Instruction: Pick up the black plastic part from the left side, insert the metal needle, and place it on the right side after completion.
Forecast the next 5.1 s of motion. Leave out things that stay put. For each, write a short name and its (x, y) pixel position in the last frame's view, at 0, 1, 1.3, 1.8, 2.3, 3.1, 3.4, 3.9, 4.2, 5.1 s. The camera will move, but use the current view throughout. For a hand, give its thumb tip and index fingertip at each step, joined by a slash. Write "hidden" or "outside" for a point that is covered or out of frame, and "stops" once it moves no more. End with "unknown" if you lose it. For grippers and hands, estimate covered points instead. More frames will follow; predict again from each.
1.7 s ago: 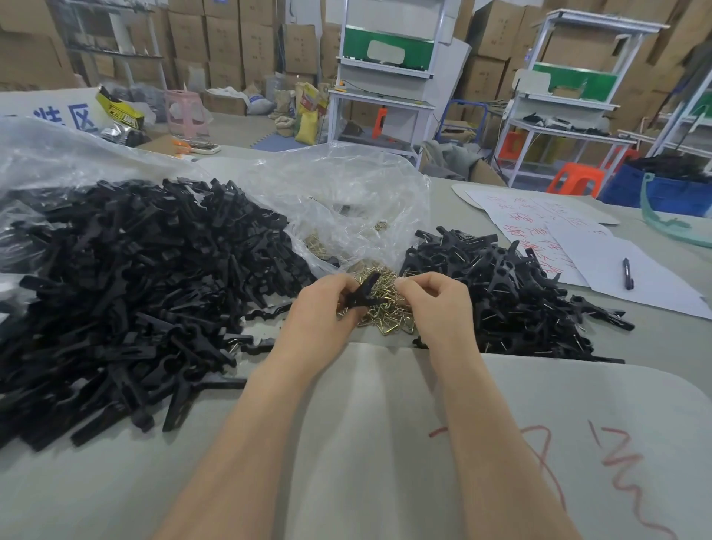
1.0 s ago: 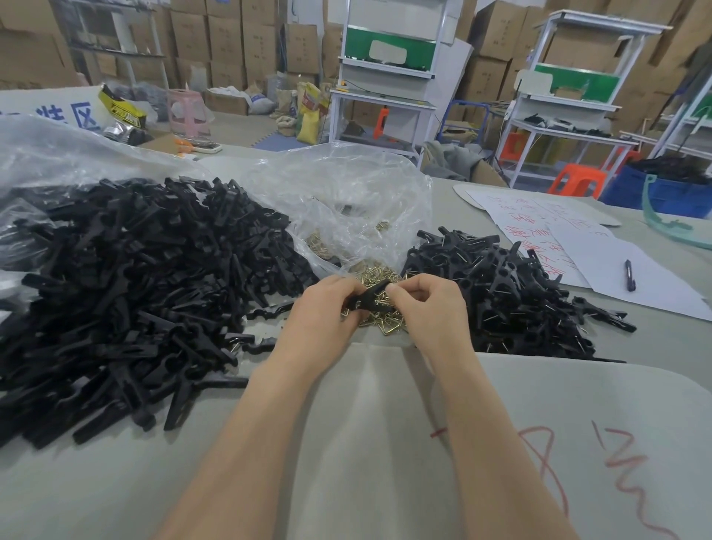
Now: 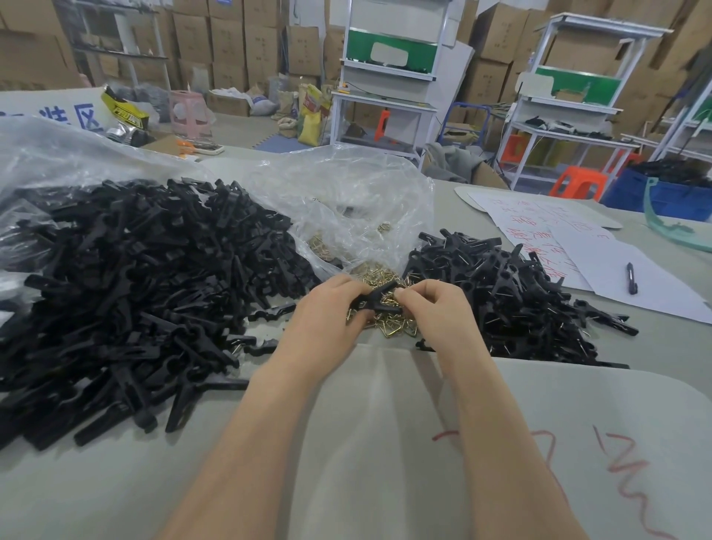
black plastic clip: (377, 301) (340, 280) (338, 276) (352, 293) (368, 301) (389, 294) (390, 296) (390, 304) (384, 300) hidden
left hand: (371, 307)/(378, 292) (344, 284)/(339, 277) (342, 284)/(336, 280) (350, 305)/(356, 294) (358, 312)/(369, 293) (388, 308)/(386, 286) (395, 305)/(391, 288) (395, 313)/(399, 292) (386, 310)/(378, 300) (280, 305)/(283, 303)
right hand: (395, 289)/(398, 304) (394, 289)/(391, 277) (381, 331)/(393, 320) (397, 290)/(392, 290) (383, 298)/(381, 303) (399, 274)/(370, 301) (400, 279)/(368, 301) (398, 286)/(369, 309) (395, 278)/(361, 308) (299, 351)/(297, 346)

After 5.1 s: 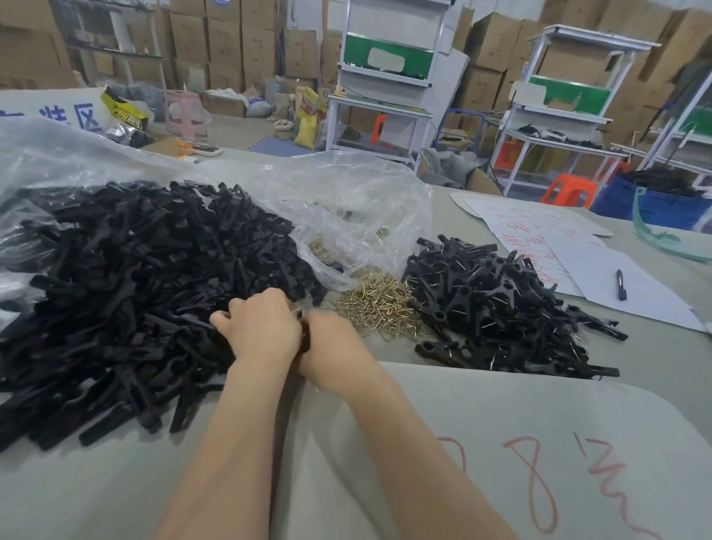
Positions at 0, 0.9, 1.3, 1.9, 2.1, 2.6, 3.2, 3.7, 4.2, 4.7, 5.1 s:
black plastic clip: (303, 332) (355, 285) (353, 293) (372, 289) (369, 292) (368, 289) (375, 294) (330, 259) (362, 288) (351, 288) (368, 297)
small brass wire spring: hidden hidden hidden hidden hidden hidden hidden hidden (404, 284) (400, 293) (397, 300)
left hand: (282, 307)/(285, 305) (338, 282)/(348, 274) (349, 293)/(357, 296) (359, 290)/(362, 291) (369, 294)/(365, 293) (365, 289)/(365, 290) (367, 284)/(369, 271) (327, 268)/(332, 268) (362, 296)/(356, 291) (353, 294)/(347, 286) (365, 309)/(372, 294)
right hand: (300, 353)/(299, 348) (369, 294)/(363, 283) (363, 302)/(362, 291) (378, 290)/(374, 279) (375, 293)/(365, 280) (381, 290)/(375, 281) (381, 289)/(363, 288) (350, 325)/(365, 314) (406, 292)/(397, 293) (407, 300)/(394, 296) (403, 292)/(399, 289)

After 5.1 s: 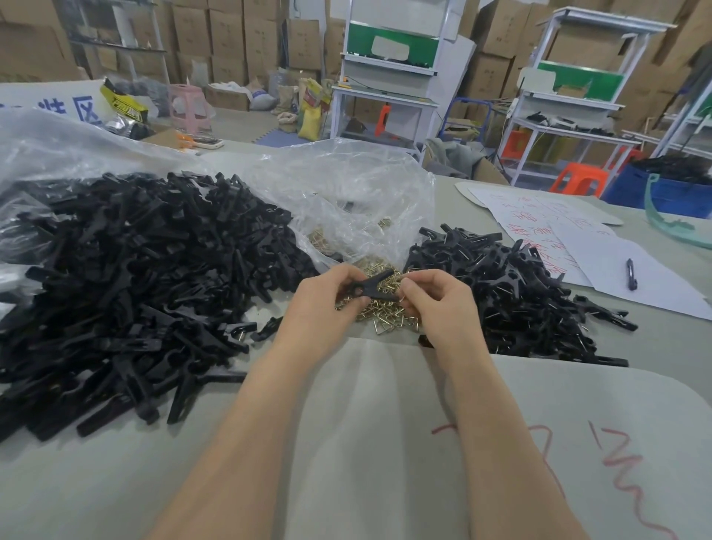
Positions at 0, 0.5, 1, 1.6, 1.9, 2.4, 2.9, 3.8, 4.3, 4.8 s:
black plastic clip: (368, 288) (377, 294) (395, 291) (386, 302) (374, 298) hidden hidden hidden hidden hidden
black plastic clip: hidden hidden hidden hidden hidden hidden (325, 301) (360, 279) (366, 278) (366, 279)
left hand: (365, 300)/(372, 285) (372, 304)/(382, 289) (395, 304)/(391, 286) (397, 313)/(396, 295) (384, 312)/(383, 282) (320, 302)/(302, 281) (302, 298)/(303, 297) (353, 275)/(362, 265) (364, 274)/(370, 263) (365, 273)/(375, 265)
right hand: (404, 283)/(399, 280) (397, 287)/(403, 282) (407, 272)/(368, 299) (389, 282)/(362, 303) (376, 292)/(381, 303) (448, 275)/(506, 244) (395, 285)/(387, 276) (366, 282)/(374, 262) (377, 279)/(370, 267) (380, 277)/(372, 265)

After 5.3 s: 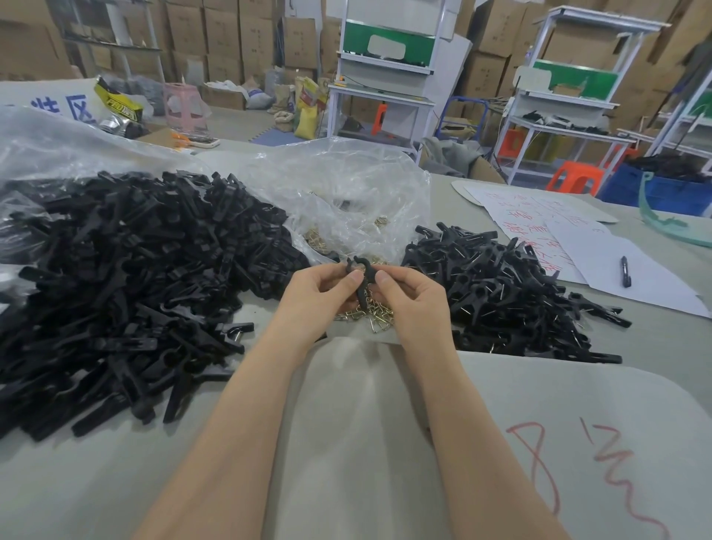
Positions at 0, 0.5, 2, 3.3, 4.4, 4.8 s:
black plastic clip: (363, 278) (363, 279) (314, 251) (349, 266) (357, 289) (363, 286)
small brass wire spring: hidden hidden hidden (399, 276) (386, 282) (384, 282)
left hand: (361, 272)/(370, 269) (359, 273)/(373, 269) (314, 253)/(321, 254) (354, 282)/(349, 276) (353, 301)/(359, 287) (354, 296)/(363, 280)
right hand: (377, 276)/(369, 266) (373, 276)/(367, 267) (359, 310)/(362, 298) (409, 279)/(401, 276) (396, 276)/(394, 274) (388, 273)/(387, 283)

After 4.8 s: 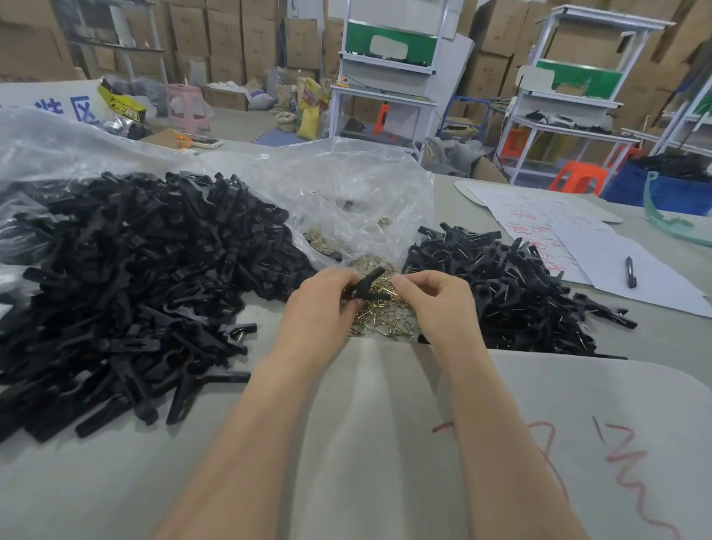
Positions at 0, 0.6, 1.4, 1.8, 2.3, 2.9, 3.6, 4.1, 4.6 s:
black plastic clip: (366, 287) (376, 296) (396, 293) (386, 277) hidden hidden hidden hidden hidden
black plastic clip: hidden hidden hidden hidden hidden (331, 304) (371, 297) (364, 282) (362, 278)
left hand: (358, 296)/(367, 281) (367, 301)/(374, 285) (402, 301)/(402, 278) (388, 294)/(382, 285) (303, 294)/(291, 263) (283, 299)/(277, 288) (308, 290)/(307, 286) (354, 290)/(358, 272) (355, 279)/(355, 266)
right hand: (391, 274)/(391, 284) (386, 285)/(388, 297) (391, 276)/(361, 307) (398, 252)/(358, 293) (427, 265)/(494, 227) (321, 315)/(324, 312) (370, 283)/(373, 277) (366, 290)/(367, 270) (369, 284)/(365, 268)

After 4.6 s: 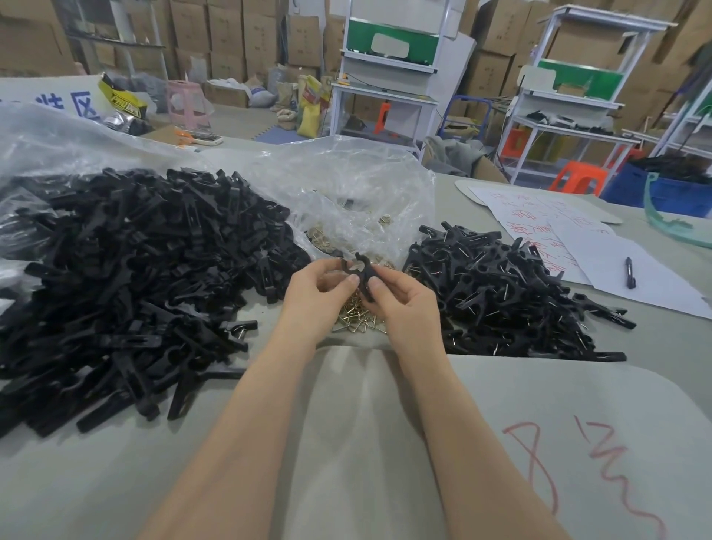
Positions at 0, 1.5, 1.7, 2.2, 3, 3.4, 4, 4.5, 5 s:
black plastic clip: (363, 276) (325, 251) (323, 254) (364, 274) (391, 274) (402, 275) (392, 285) (481, 201) hidden
left hand: (356, 277)/(356, 264) (317, 248)/(327, 257) (318, 250)/(326, 260) (365, 285)/(364, 268) (390, 289)/(387, 275) (398, 286)/(397, 267) (399, 293)/(398, 278) (301, 265)/(286, 240) (282, 301)/(272, 288)
right hand: (370, 282)/(366, 266) (344, 315)/(356, 302) (354, 303)/(364, 302) (407, 266)/(399, 272) (399, 268)/(395, 272) (415, 254)/(370, 277) (401, 266)/(367, 289) (473, 204)/(487, 218) (299, 299)/(296, 278)

